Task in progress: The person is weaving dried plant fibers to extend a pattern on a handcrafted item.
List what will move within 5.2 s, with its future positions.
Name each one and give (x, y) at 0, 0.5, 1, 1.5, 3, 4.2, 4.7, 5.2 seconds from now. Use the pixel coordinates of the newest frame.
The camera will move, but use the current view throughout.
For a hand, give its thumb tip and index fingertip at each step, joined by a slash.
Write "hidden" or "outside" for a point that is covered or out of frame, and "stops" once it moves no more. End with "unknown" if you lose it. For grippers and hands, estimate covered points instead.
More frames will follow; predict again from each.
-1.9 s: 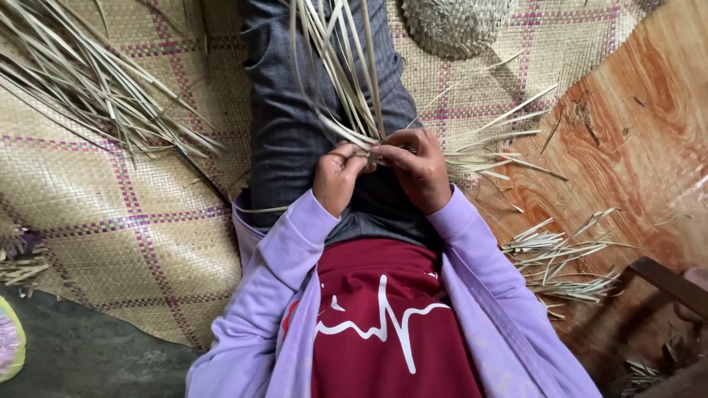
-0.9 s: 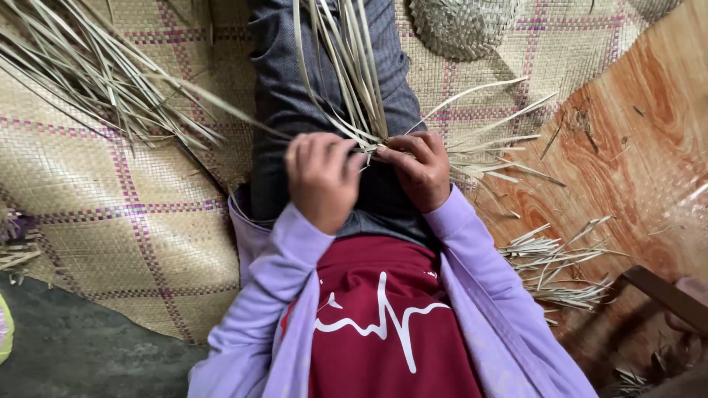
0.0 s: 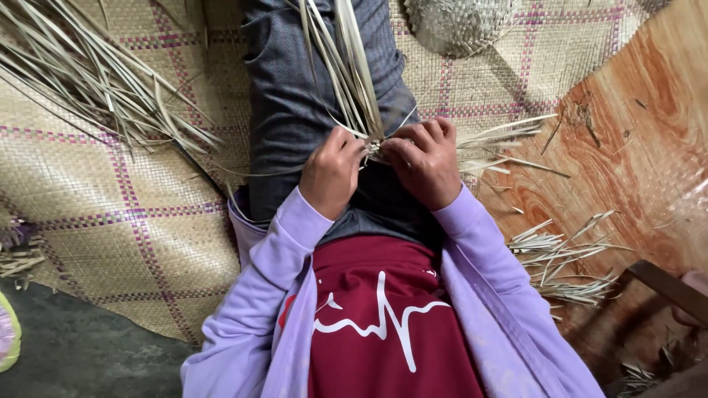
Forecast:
woven fiber piece with long loose strands: (373, 148) (374, 151) (382, 150) (385, 144) (393, 145) stops
left hand: (365, 154)/(363, 148) (368, 155)/(372, 151) (373, 154)/(373, 153) (381, 153)/(381, 152) (385, 151)/(387, 152) (384, 152)/(382, 152) (389, 152)/(385, 153) (387, 149)/(381, 147)
right hand: (383, 142)/(386, 144) (380, 161)/(377, 156) (378, 178)/(373, 180) (394, 155)/(404, 148) (400, 184)/(399, 169) (399, 154)/(408, 146) (390, 167)/(400, 162) (434, 172)/(428, 163)

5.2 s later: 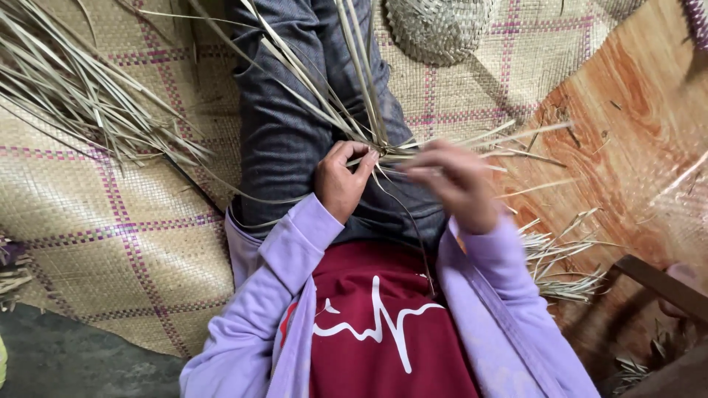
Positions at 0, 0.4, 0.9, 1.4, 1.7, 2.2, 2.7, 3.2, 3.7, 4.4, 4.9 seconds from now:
woven fiber piece with long loose strands: (383, 153) (371, 148) (368, 152) (375, 152) (372, 152) (373, 153) (369, 151) (374, 153) (374, 151) (367, 151) (363, 147)
left hand: (375, 156)/(369, 154) (373, 158)/(368, 149) (377, 154)/(364, 144) (379, 157)/(372, 152) (378, 157)/(374, 150) (252, 103)/(244, 80) (336, 285)/(343, 232) (373, 166)/(361, 161) (368, 161)/(361, 162) (366, 159)/(361, 164) (361, 165)/(364, 163)
right hand: (420, 175)/(414, 167) (370, 160)/(374, 142) (363, 183)/(365, 174) (383, 169)/(380, 160) (381, 163)/(378, 152) (375, 166)/(373, 154) (378, 158)/(367, 148) (376, 163)/(382, 154) (378, 160)/(382, 138) (381, 157)/(370, 160) (368, 149)/(368, 147)

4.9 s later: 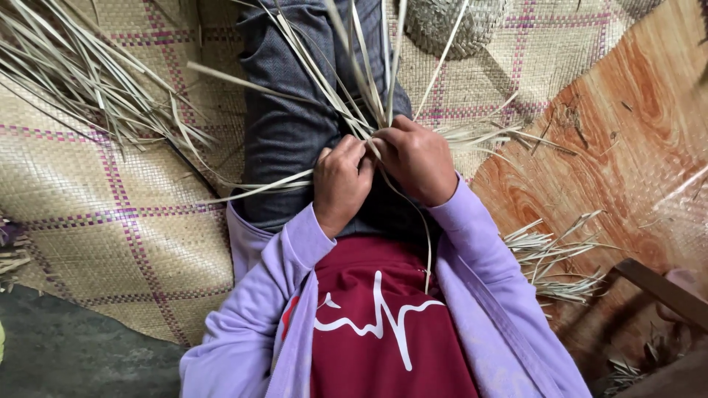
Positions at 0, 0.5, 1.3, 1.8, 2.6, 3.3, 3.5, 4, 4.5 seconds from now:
woven fiber piece with long loose strands: (373, 140) (379, 148) (379, 150) (382, 152) (384, 152) (381, 150) (380, 147) (387, 152) (388, 150)
left hand: (369, 158)/(373, 157) (369, 158)/(377, 154) (376, 154)/(375, 155) (374, 158)/(372, 153) (375, 154)/(375, 148) (377, 153)/(373, 152) (377, 152)/(373, 150) (384, 155)/(380, 153) (359, 142)/(370, 141)
right hand: (377, 142)/(378, 141) (381, 157)/(384, 153) (377, 139)/(373, 143) (434, 98)/(441, 99) (403, 164)/(406, 160) (386, 197)/(391, 188) (463, 147)/(474, 147) (363, 210)/(418, 117) (393, 172)/(399, 151)

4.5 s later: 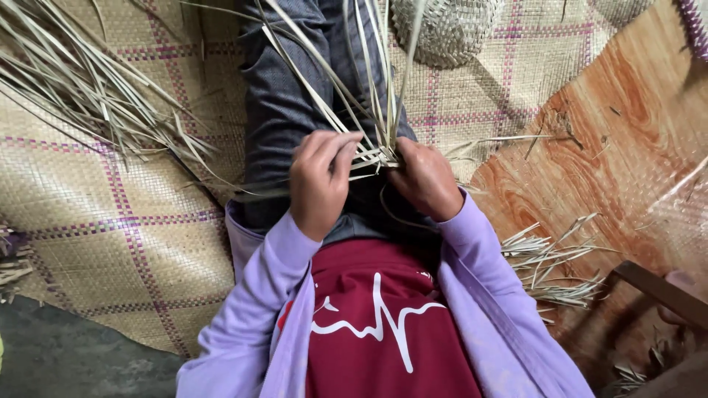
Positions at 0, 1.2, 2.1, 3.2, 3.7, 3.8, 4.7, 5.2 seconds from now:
woven fiber piece with long loose strands: (385, 156) (372, 147) (370, 149) (364, 144) (373, 146) stops
left hand: (357, 147)/(367, 146) outside (369, 161)/(356, 150) (372, 152)/(363, 152) (377, 150)/(369, 152) (378, 151)/(369, 151) (380, 152)/(370, 148) (358, 160)/(354, 146)
right hand: (391, 178)/(397, 157) (376, 154)/(382, 123) (381, 153)/(376, 150) (370, 149)/(368, 141) (385, 147)/(386, 143) (385, 148)/(385, 145) (373, 153)/(378, 143) (374, 156)/(381, 140)

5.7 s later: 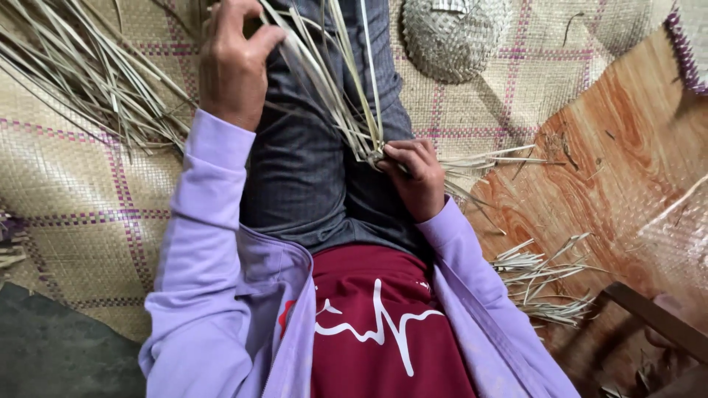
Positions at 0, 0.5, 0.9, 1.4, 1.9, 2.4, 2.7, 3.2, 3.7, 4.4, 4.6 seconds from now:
single long dried fiber strip: hidden hidden hidden hidden hidden hidden hidden outside outside (409, 182) (439, 188)
left hand: (274, 29)/(277, 32) (358, 165)/(361, 156) (354, 166)/(353, 165) (339, 171)/(341, 166) (368, 164)/(365, 163) (377, 166)/(369, 164) (366, 178)/(355, 173) (183, 62)/(183, 60) (176, 21)/(176, 18) (408, 214)/(410, 208) (407, 180)/(410, 179)
right hand: (380, 163)/(386, 149) (377, 160)/(375, 152) (378, 159)/(375, 152) (379, 159)/(383, 149) (384, 159)/(384, 153) (387, 158)/(386, 151) (383, 160)/(378, 152) (429, 135)/(428, 129) (429, 138)/(428, 129) (404, 203)/(404, 187) (470, 145)/(475, 147)

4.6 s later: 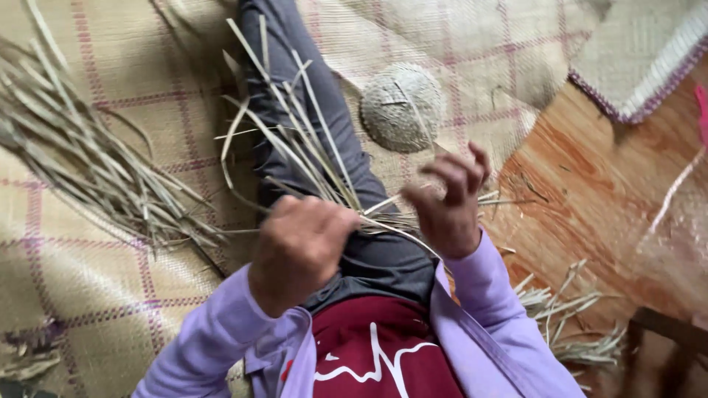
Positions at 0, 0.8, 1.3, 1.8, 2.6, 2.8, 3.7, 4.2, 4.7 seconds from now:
single long dried fiber strip: (382, 226) (407, 153) (328, 206) (205, 231) (206, 239) (268, 249) (267, 274) (255, 289) (252, 293)
left hand: (349, 221)/(353, 220) (348, 203)/(354, 208) (281, 200)/(281, 206) (5, 261)/(5, 252) (15, 290)/(19, 278) (57, 287)/(54, 268) (342, 228)/(343, 223) (344, 224)/(343, 224) (339, 226)/(338, 228)
right hand: (399, 190)/(406, 191) (479, 136)/(481, 134) (377, 223)/(379, 225) (378, 217)/(381, 218) (376, 209)/(376, 208) (365, 213)/(367, 211) (353, 219)/(357, 215) (354, 222)/(359, 219) (493, 129)/(498, 137)

